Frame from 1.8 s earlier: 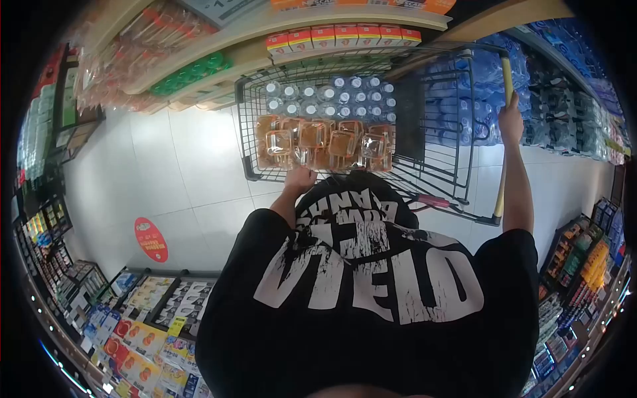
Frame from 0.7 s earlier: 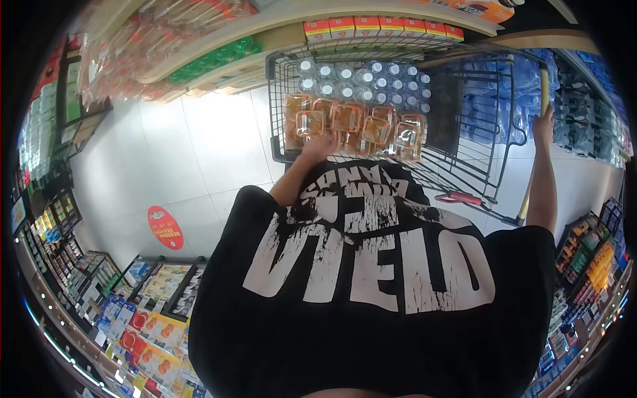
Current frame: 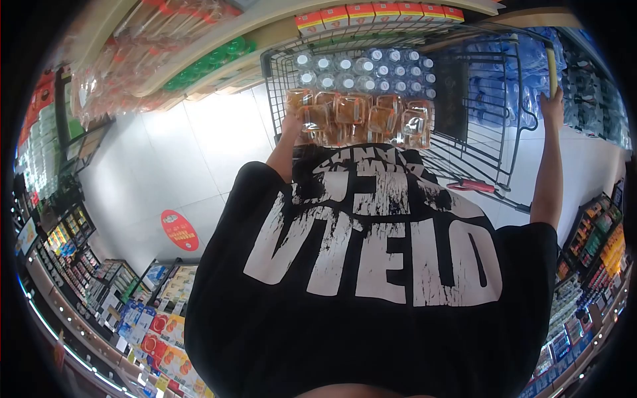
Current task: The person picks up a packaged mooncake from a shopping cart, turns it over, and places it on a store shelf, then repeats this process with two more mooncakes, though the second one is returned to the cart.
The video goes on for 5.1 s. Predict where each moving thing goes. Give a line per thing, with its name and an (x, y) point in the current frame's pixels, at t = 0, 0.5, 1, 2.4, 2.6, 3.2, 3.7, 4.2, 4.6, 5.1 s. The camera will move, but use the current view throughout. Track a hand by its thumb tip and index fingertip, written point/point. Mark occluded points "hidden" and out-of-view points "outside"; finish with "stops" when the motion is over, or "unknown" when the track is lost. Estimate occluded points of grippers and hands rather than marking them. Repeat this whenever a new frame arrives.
packaged mooncake in clear wrapper: (314, 118) (316, 117) (320, 96) (377, 110) (376, 110) (368, 117) (373, 116) (384, 117) (390, 120) (390, 116)
left hand: (302, 111)/(296, 116) (305, 125)/(302, 128) (305, 109)/(302, 111) (343, 88)/(354, 82) (341, 88)/(354, 84) (335, 100)/(350, 94) (335, 100)/(347, 92) (348, 103)/(359, 99) (355, 105)/(363, 101) (356, 99)/(365, 99)
right hand: (542, 91)/(557, 87) (543, 91)/(559, 91) (531, 110)/(537, 107) (397, 141)/(401, 95) (396, 145)/(400, 95) (387, 151)/(391, 98) (392, 147)/(393, 97) (401, 149)/(400, 105) (409, 155)/(405, 110) (426, 126)/(413, 102)

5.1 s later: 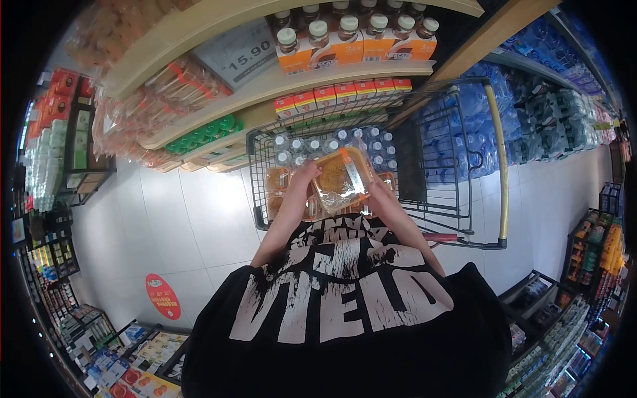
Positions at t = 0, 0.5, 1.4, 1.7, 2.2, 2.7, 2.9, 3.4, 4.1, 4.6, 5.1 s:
packaged mooncake in clear wrapper: (341, 179) (342, 177) (322, 184) (334, 176) (339, 170) (383, 182) (387, 184) (388, 182) (363, 187) (343, 185) (344, 185)
left hand: (309, 164)/(319, 165) (314, 161)/(328, 160) (303, 156)/(328, 162) (300, 163)/(327, 158) (301, 164)/(317, 152) (317, 175)/(341, 180) (316, 177)/(322, 189) (336, 178)/(341, 179) (314, 179)/(333, 158) (320, 176)/(325, 155) (321, 164)/(336, 149)
right hand: (368, 181)/(360, 165) (361, 195)/(361, 169) (380, 182)/(369, 157) (372, 181)/(364, 159) (361, 179)/(367, 153) (379, 170)/(354, 174) (378, 171)/(356, 179) (381, 171)/(361, 174) (378, 172)/(370, 174) (371, 185)/(372, 168) (372, 194)/(372, 167)

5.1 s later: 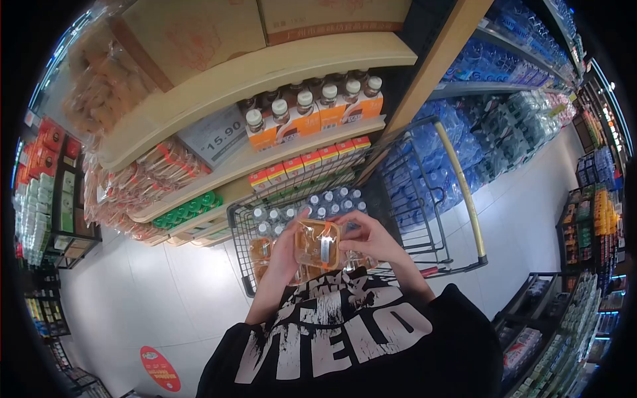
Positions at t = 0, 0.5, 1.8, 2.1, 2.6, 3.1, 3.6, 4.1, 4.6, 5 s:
packaged mooncake in clear wrapper: (317, 244) (403, 81) (409, 29) stops
left hand: (295, 229)/(306, 214) (287, 236)/(302, 230) (301, 247)/(312, 245) (281, 254)/(290, 252) (283, 278)/(279, 279) (282, 274)/(279, 276) (284, 275)/(281, 282) stops
right hand: (342, 247)/(338, 224) (417, 107)/(434, 93) (422, 37)/(416, 15) (400, 119)/(400, 102) (377, 264)/(378, 264) (368, 264)/(374, 267) (301, 253)/(304, 246) (302, 250)/(309, 235) (304, 253)/(310, 240) (306, 257)/(311, 248)

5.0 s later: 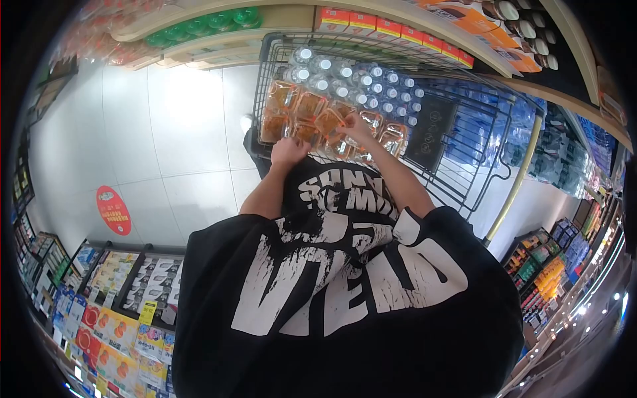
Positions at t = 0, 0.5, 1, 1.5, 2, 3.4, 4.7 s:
packaged mooncake in clear wrapper: (331, 121) (350, 141) (402, 152) (404, 159) (424, 169) (434, 184) (436, 182)
left hand: (306, 143)/(298, 147) (307, 142)/(299, 145) (306, 143)/(296, 144) (304, 141)/(299, 143) (411, 159)/(415, 151) (424, 175)/(416, 161) (428, 174)/(422, 165)
right hand: (336, 129)/(344, 121) (363, 129)/(361, 125) (433, 142)/(411, 133) (437, 148)/(414, 140) (461, 161)/(440, 150) (473, 177)/(453, 163) (472, 177)/(452, 163)

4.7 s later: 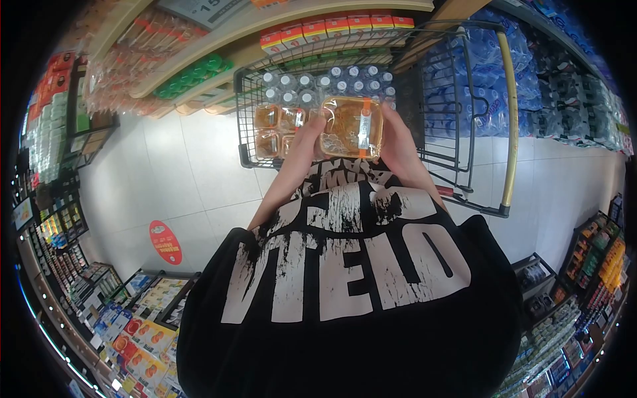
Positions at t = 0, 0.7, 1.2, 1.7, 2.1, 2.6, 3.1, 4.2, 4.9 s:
packaged mooncake in clear wrapper: (350, 127) (335, 130) (284, 138) (294, 137) (328, 119) (379, 124) (391, 128) (341, 124) (342, 123)
left hand: (317, 117)/(333, 118) (302, 110)/(330, 111) (309, 134)/(307, 156) (308, 127)/(322, 142) (296, 112)/(317, 113) (301, 115)/(325, 125) (304, 116)/(327, 126) (307, 112)/(323, 103) (321, 123)/(323, 100)
right hand: (385, 104)/(361, 103) (398, 109)/(359, 106) (386, 119)/(363, 127) (384, 122)/(355, 122) (371, 116)/(351, 94) (372, 114)/(344, 113) (376, 120)/(362, 124) (374, 103)/(354, 99) (375, 102)/(355, 97)

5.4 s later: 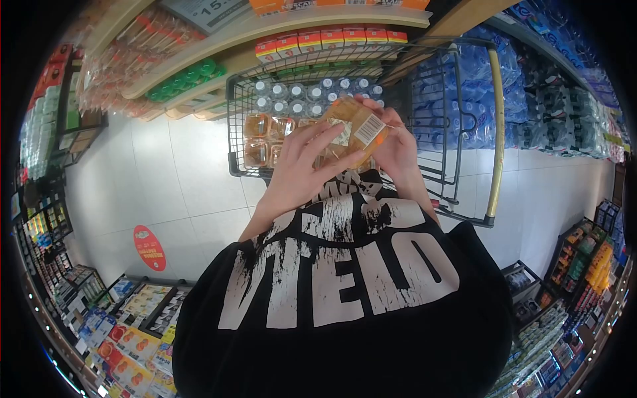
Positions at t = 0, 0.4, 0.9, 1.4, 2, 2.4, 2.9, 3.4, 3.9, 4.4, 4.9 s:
packaged mooncake in clear wrapper: (351, 132) (351, 134) (342, 132) (469, 1) hidden hidden hidden hidden hidden hidden hidden
left hand: (332, 163)/(357, 154) (328, 148)/(324, 114) (298, 114)/(317, 110) (287, 165)/(282, 166) (287, 162)/(284, 168) stops
right hand: (389, 126)/(383, 122) (376, 122)/(366, 106) (363, 131)/(369, 98) (489, 20)/(525, 18) unknown

